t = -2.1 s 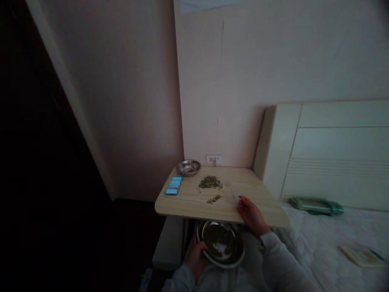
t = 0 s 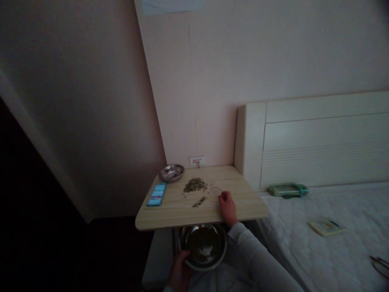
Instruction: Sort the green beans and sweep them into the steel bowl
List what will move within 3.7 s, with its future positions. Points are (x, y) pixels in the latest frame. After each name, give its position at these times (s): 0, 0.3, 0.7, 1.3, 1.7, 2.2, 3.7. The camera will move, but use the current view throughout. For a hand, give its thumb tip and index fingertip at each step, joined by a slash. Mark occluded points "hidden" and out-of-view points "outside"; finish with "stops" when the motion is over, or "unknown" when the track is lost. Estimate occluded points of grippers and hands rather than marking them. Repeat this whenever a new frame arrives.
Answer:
clear plastic scraper: (216, 191) (216, 192) (214, 196) (215, 198) (215, 198) (214, 199) (218, 201)
right hand: (221, 196)/(220, 195) (221, 197)/(220, 194) (220, 198)/(219, 197) (221, 198)/(220, 199) (222, 199)/(220, 199) (223, 199)/(222, 200) (225, 200)/(224, 202)

